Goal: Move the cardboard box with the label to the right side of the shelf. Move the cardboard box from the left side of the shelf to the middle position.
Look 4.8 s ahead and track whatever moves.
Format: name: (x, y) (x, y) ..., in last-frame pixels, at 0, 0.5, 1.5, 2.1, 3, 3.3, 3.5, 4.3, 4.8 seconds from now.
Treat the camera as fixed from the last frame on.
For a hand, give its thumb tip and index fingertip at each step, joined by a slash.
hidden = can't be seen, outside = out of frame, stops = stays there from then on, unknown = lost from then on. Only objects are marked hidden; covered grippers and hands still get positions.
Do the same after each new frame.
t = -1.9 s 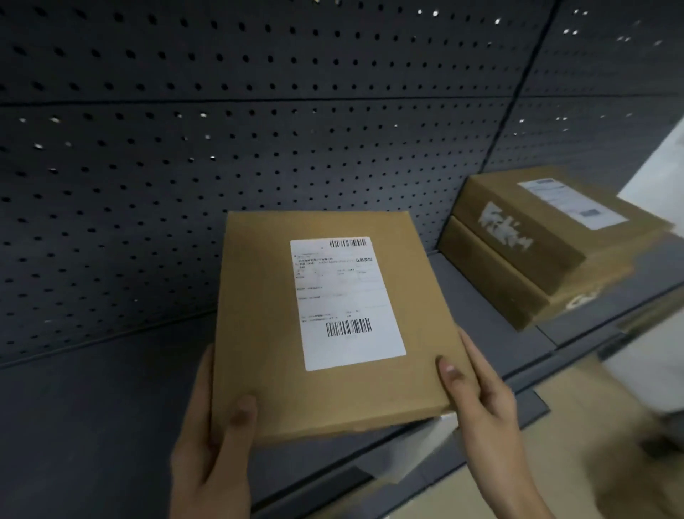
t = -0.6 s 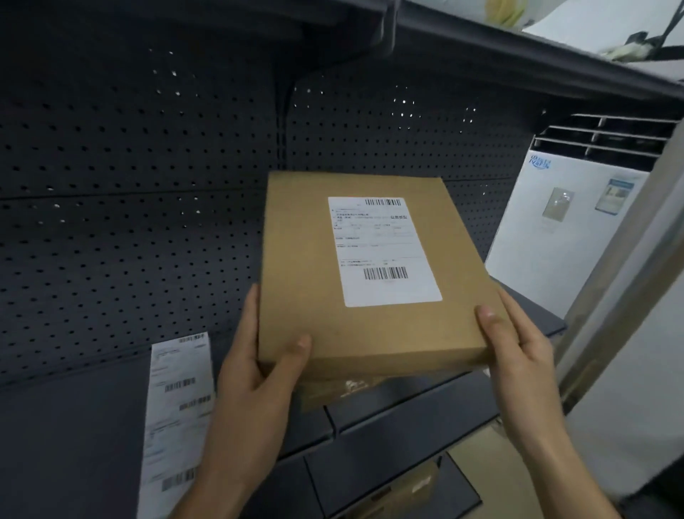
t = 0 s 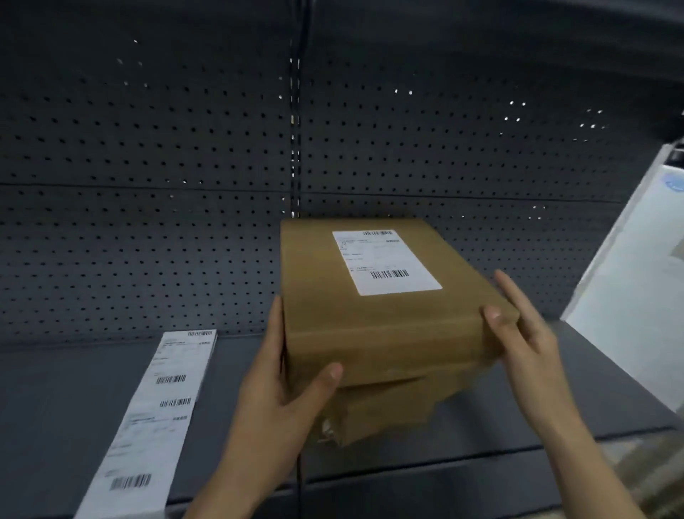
brown cardboard box with shipping label: (387, 294) (382, 300) (368, 286) (369, 283) (339, 277) stops
left hand: (341, 367)/(294, 287) (380, 360)/(311, 308) (324, 326)/(284, 288) (331, 324)/(304, 289) outside unknown
right hand: (488, 310)/(493, 266) (486, 329)/(491, 282) (450, 312)/(466, 273) (455, 315)/(465, 269) (42, 448)/(27, 408) outside outside outside outside

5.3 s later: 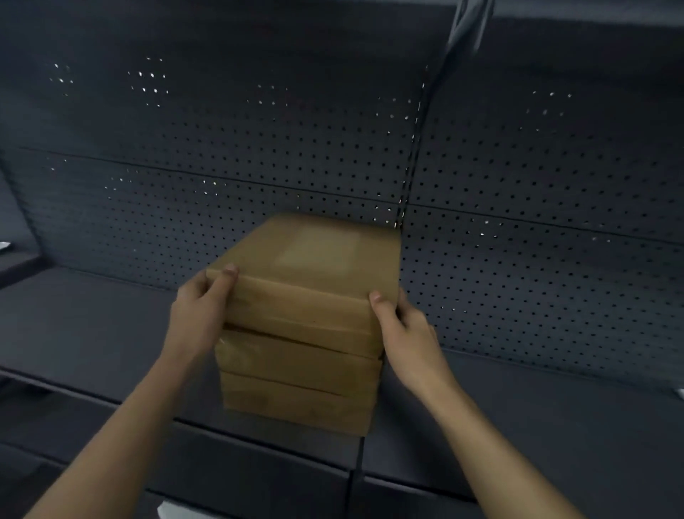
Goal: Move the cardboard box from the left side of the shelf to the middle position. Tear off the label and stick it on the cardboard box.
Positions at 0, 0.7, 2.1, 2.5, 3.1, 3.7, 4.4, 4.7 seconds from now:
brown taped cardboard box: (310, 280) (483, 303) (608, 415) (609, 415) (583, 410) stops
left hand: (234, 262)/(238, 288) (432, 314)/(420, 336) (643, 453)/(599, 429) (628, 442)/(577, 402) outside outside outside outside
right hand: (376, 288)/(371, 281) (612, 340)/(580, 334) outside outside outside outside outside outside

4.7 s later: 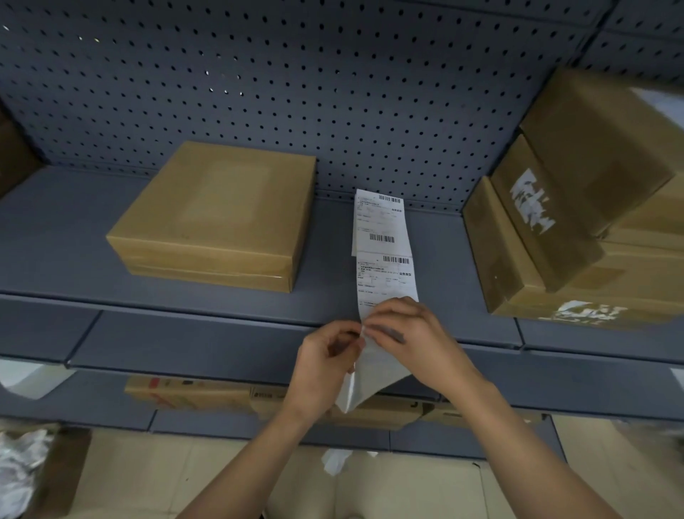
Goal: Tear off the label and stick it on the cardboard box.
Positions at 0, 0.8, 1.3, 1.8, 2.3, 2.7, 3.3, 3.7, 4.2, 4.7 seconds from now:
white shipping label: (387, 291) (382, 279) (401, 256) (416, 226) (431, 199) (466, 150) (305, 160) (203, 171) (210, 175) (212, 160)
long white label backing strip: (383, 310) (378, 319) (381, 308) (381, 299) (380, 292) (378, 290) (392, 287) stops
left hand: (360, 340)/(367, 333) (357, 320)/(368, 318) (347, 313)/(348, 316) (346, 315)/(346, 274) (347, 312)/(352, 279) (340, 317)/(348, 285) (259, 196)/(290, 200) (181, 192)/(206, 190) (161, 179)/(184, 168) (174, 159)/(195, 161)
right hand: (365, 330)/(364, 324) (391, 298)/(386, 298) (421, 227)/(413, 236) (445, 187)/(444, 205) (478, 149)/(478, 173) (526, 94)/(510, 105) (340, 140)/(329, 143) (190, 236)/(191, 229) (236, 160)/(231, 162) (238, 154)/(228, 154)

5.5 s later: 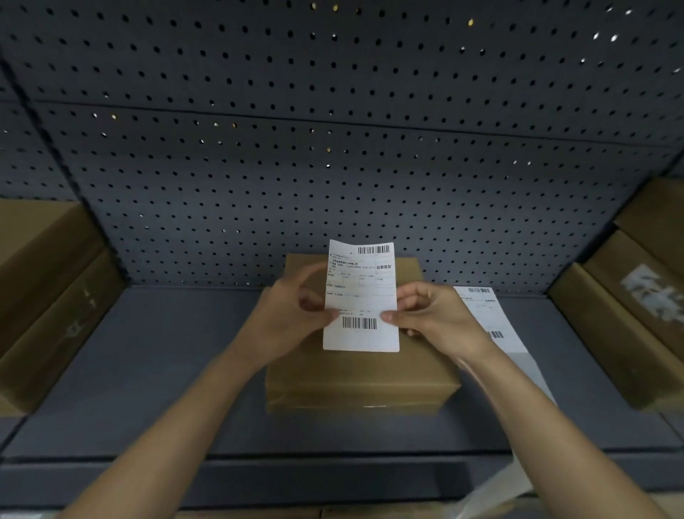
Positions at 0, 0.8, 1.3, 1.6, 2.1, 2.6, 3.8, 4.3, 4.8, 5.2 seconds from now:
white shipping label: (360, 296) (356, 300) (355, 302) (356, 302) (354, 310) (356, 315) (353, 311) (350, 306) (355, 314) (349, 303)
left hand: (339, 312)/(334, 260) (339, 335)/(331, 266) (336, 333)/(330, 279) (336, 332)/(325, 272) (331, 328)/(312, 278) (328, 278)/(311, 268) (301, 286)/(301, 281) stops
right hand: (382, 318)/(387, 306) (377, 323)/(382, 308) (376, 322)/(383, 305) (376, 323)/(381, 294) (377, 337)/(388, 287) (372, 278)/(388, 274) (349, 337)/(342, 282) (346, 394)/(325, 320) (328, 311)/(325, 260) (332, 422)/(308, 330)

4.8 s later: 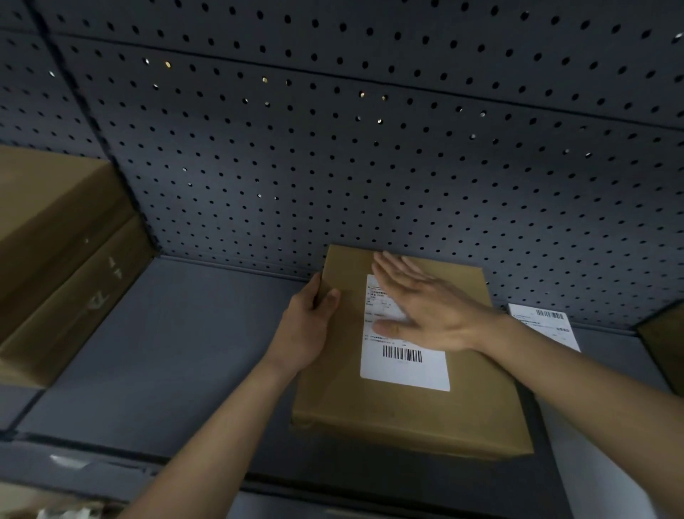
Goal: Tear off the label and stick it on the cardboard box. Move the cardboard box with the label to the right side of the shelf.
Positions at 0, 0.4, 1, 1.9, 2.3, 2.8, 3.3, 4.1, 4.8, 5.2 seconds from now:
brown taped cardboard box: (408, 351) (408, 351) (408, 351) (408, 351) (408, 351) (408, 351) (404, 349) (409, 392) outside outside
white shipping label: (404, 333) (402, 325) (403, 333) (404, 329) (404, 330) (407, 331) (407, 332) (416, 377) outside hidden
left hand: (338, 287)/(346, 274) (340, 286)/(345, 276) (333, 287)/(348, 275) (332, 285)/(347, 276) (332, 285)/(348, 275) (335, 283)/(347, 275) (327, 343)/(336, 320) (325, 442)/(331, 388) outside outside
right hand: (373, 326)/(374, 260) (368, 477)/(348, 348) (365, 338)/(363, 267) (387, 387)/(381, 301) (399, 388)/(399, 297) (405, 453)/(402, 352) (498, 385)/(507, 349) (523, 448)/(517, 400) outside unknown

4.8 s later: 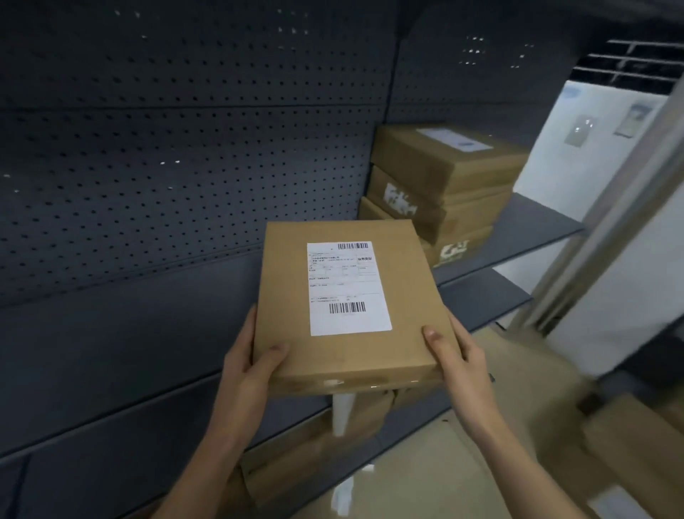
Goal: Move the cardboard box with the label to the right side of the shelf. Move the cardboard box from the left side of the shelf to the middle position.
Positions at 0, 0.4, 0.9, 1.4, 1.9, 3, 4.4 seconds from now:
brown taped cardboard box: (351, 305) (554, 302) (665, 275) (631, 215) (569, 193) (522, 195) hidden
white shipping label: (346, 287) (545, 286) (652, 265) (626, 210) (561, 189) (510, 192) hidden
left hand: (290, 341)/(275, 295) (497, 327)/(464, 278) (606, 289)/(575, 253) (585, 229)/(575, 205) (540, 209)/(521, 190) (516, 208)/(486, 203) (535, 363)/(514, 363)
right hand: (427, 325)/(428, 300) (625, 341)/(629, 316) outside outside/(677, 239) (608, 206)/(600, 203) (540, 200)/(529, 197) (516, 300)/(502, 300)

